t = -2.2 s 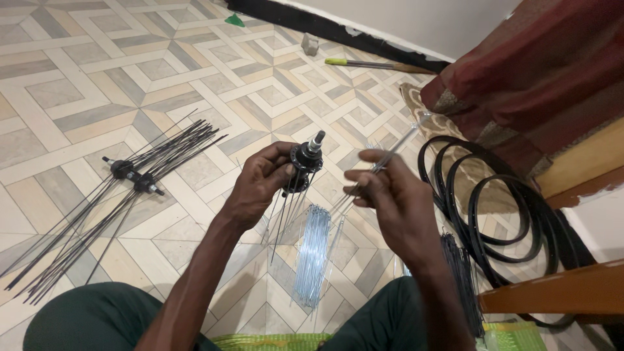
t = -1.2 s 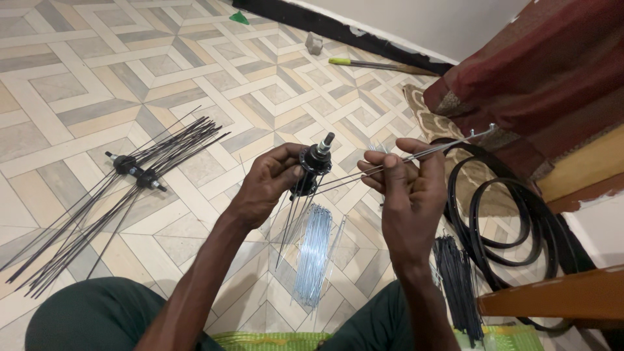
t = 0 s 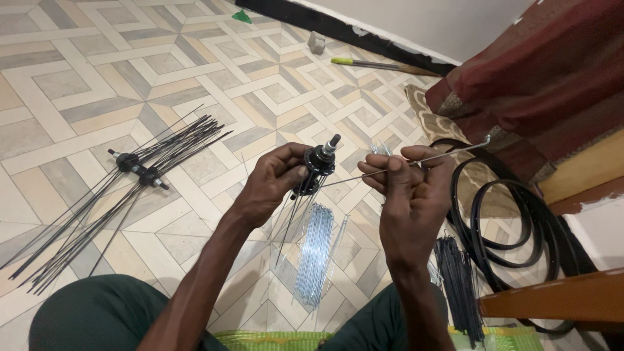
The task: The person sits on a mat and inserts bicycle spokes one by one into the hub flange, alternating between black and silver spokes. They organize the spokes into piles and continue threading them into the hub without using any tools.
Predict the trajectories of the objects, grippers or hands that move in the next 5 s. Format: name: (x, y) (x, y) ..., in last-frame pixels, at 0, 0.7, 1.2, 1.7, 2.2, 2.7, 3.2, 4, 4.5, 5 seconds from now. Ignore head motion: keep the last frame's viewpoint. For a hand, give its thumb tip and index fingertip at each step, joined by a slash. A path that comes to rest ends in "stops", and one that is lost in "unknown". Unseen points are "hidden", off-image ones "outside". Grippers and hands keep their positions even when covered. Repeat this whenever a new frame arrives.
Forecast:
black bicycle hub: (316, 167) (287, 143) (286, 144) (276, 141) (267, 138) (264, 136) (277, 149) (284, 160) (293, 167) (295, 171)
pair of silver spokes: hidden hidden hidden hidden hidden (272, 216) (305, 243) (363, 212) (396, 163) (368, 161)
left hand: (307, 172)/(317, 159) (279, 146)/(286, 129) (279, 150)/(285, 134) (269, 147)/(274, 131) (260, 143)/(263, 129) (256, 141)/(260, 128) (269, 152)/(276, 138) (276, 161)/(288, 150) (283, 166)/(299, 157) (287, 171)/(300, 162)
right hand: (397, 158)/(403, 153) (302, 263)/(302, 250) (277, 279)/(287, 260) (288, 284)/(303, 262) (268, 224)/(272, 216) (272, 249)/(280, 222) (316, 252)/(306, 252) (342, 219)/(335, 219) (376, 163)/(382, 154) (338, 190)/(338, 182)

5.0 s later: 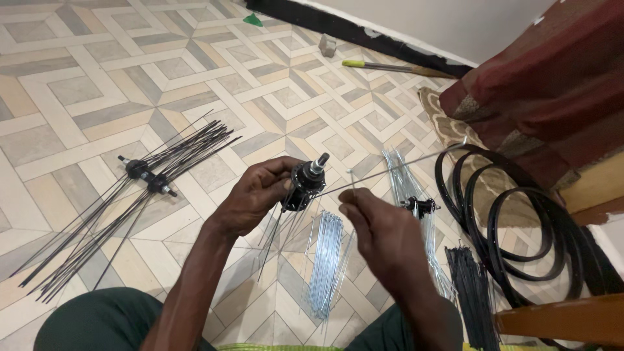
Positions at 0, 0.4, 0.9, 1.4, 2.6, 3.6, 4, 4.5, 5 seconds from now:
black bicycle hub: (305, 182) (295, 172) (295, 170) (302, 179) (296, 181) (234, 148) (256, 158) (266, 158) (276, 167)
pile of silver spokes: (327, 263) (327, 263) (327, 263) (288, 252) (283, 246) stops
handful of silver spokes: hidden hidden hidden hidden hidden hidden (341, 256) (357, 256) (346, 261)
left hand: (297, 183)/(310, 173) (287, 172)/(299, 159) (287, 173)/(296, 157) (295, 182)/(306, 167) (274, 167)/(293, 171) (242, 169)/(241, 145) (253, 170)/(266, 149) (264, 170)/(278, 158) (271, 179)/(284, 157)
right hand: (350, 204)/(350, 195) (350, 230)/(346, 227) (344, 269)/(347, 259) (307, 245)/(311, 233) (336, 267)/(322, 254) (300, 243)/(307, 237) (339, 241)/(339, 242) (362, 240)/(363, 229) (341, 248)/(338, 241)

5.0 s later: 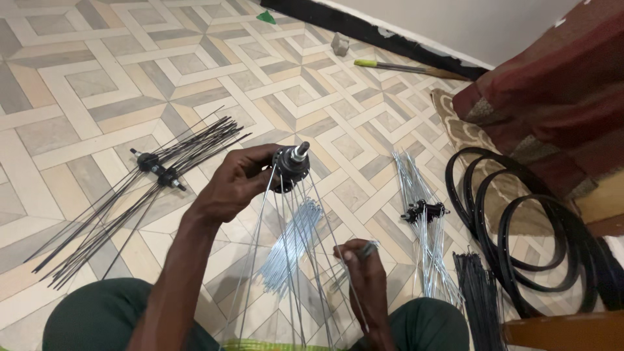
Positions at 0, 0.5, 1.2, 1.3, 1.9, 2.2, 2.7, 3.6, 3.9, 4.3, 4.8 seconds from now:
black bicycle hub: (289, 167) (291, 171) (300, 175) (304, 177) (310, 180) (311, 178) (300, 167) (299, 163) (294, 158) (289, 152) (300, 164)
handful of silver spokes: (354, 263) (349, 268) (415, 195) (428, 185) (411, 185) (401, 183) (389, 245) (386, 269) (389, 275) (392, 283) (391, 242)
left hand: (283, 179)/(296, 157) (287, 181)/(300, 158) (296, 183)/(310, 166) (299, 185)/(314, 169) (305, 188)/(320, 175) (304, 188)/(319, 175) (296, 175)/(308, 164) (292, 175)/(303, 159) (289, 174)/(296, 157) (290, 171)/(285, 150) (297, 179)/(294, 158)
right hand: (349, 250)/(346, 243) (344, 256)/(341, 248) (398, 194)/(395, 184) (407, 182)/(408, 166) (388, 178)/(394, 163) (379, 177)/(383, 161) (373, 239)/(372, 226) (388, 259)/(385, 252) (394, 266)/(394, 257) (383, 276)/(386, 267) (372, 244)/(370, 226)

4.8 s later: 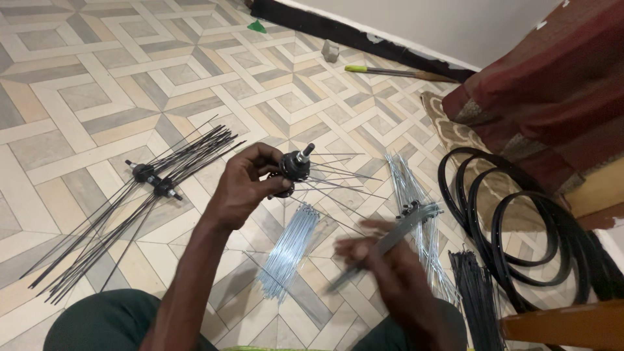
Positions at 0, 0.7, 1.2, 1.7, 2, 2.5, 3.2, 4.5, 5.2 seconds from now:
black bicycle hub: (291, 170) (301, 176) (304, 178) (306, 177) (307, 179) (306, 180) (305, 179) (309, 180) (309, 183)
handful of silver spokes: (384, 246) (400, 195) (412, 193) (405, 193) (397, 208) (403, 209) (380, 210) (391, 192) (451, 182)
left hand: (288, 185)/(284, 164) (297, 188)/(292, 168) (298, 188)/(297, 168) (301, 189)/(298, 170) (303, 189)/(300, 171) (302, 190)/(298, 172) (302, 190)/(299, 172) (304, 194)/(300, 174) (304, 195)/(302, 175)
right hand: (365, 248)/(362, 230) (370, 193)/(375, 184) (376, 197)/(376, 176) (381, 186)/(392, 171) (366, 198)/(376, 184) (375, 200)/(384, 188) (358, 214)/(360, 205) (356, 199)/(361, 184) (422, 179)/(430, 155)

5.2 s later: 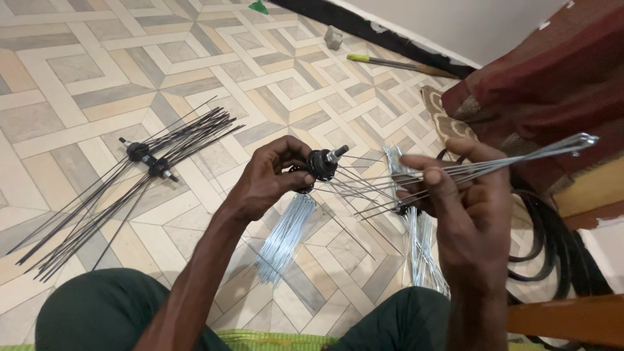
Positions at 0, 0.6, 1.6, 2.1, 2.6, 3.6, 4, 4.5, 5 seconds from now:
black bicycle hub: (317, 168) (320, 170) (322, 183) (321, 180) (320, 180) (326, 194) (328, 197) (324, 185) (326, 184)
handful of silver spokes: (468, 173) (465, 177) (399, 191) (415, 194) (472, 166) (471, 170) (461, 160) (496, 157) (464, 175)
left hand: (311, 180)/(310, 160) (313, 182)/(316, 162) (313, 194)/(320, 180) (310, 186)/(324, 171) (311, 183)/(325, 173) (318, 195)/(333, 186) (319, 199)/(334, 192) (316, 187)/(329, 177) (318, 188)/(331, 178)
right hand: (439, 168)/(448, 145) (428, 171)/(445, 150) (376, 201)/(375, 191) (394, 194)/(386, 186) (443, 161)/(450, 147) (430, 168)/(434, 155) (416, 165)/(416, 151) (458, 155)/(462, 143) (439, 166)/(443, 158)

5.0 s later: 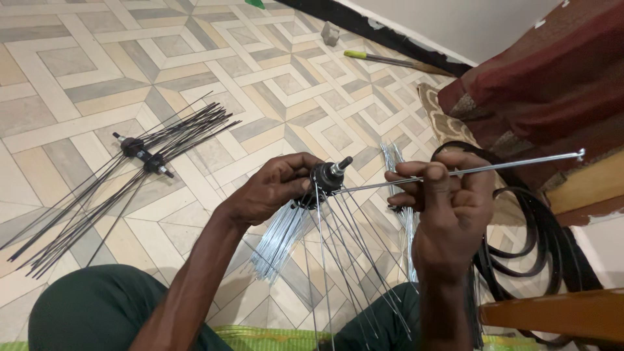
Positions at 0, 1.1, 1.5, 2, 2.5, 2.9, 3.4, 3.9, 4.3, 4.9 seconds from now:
black bicycle hub: (322, 181) (326, 185) (326, 184) (326, 183) (295, 145) (290, 143) (296, 152) (280, 154) (265, 147) (290, 157)
handful of silver spokes: (460, 173) (459, 177) (473, 172) (403, 166) hidden hidden hidden hidden hidden hidden
single silver spoke: (264, 261) (264, 261) (264, 261) (264, 261) (264, 261) (294, 272) (406, 206) hidden hidden hidden
left hand: (314, 186)/(327, 176) (318, 191)/(329, 180) (316, 191)/(327, 178) (315, 189)/(323, 173) (290, 157)/(290, 136) (280, 150)/(264, 140) (285, 158)/(270, 147) (264, 155)/(249, 148) (249, 153)/(231, 143) (280, 161)/(264, 148)
right hand: (436, 164)/(439, 156) (423, 171)/(432, 168) (423, 170)/(426, 168) (370, 184)/(380, 172) (286, 277)/(284, 263) (295, 280)/(296, 274) (380, 227)/(379, 224) (308, 237)/(311, 235) (323, 251)/(330, 242) (366, 238)/(364, 238)

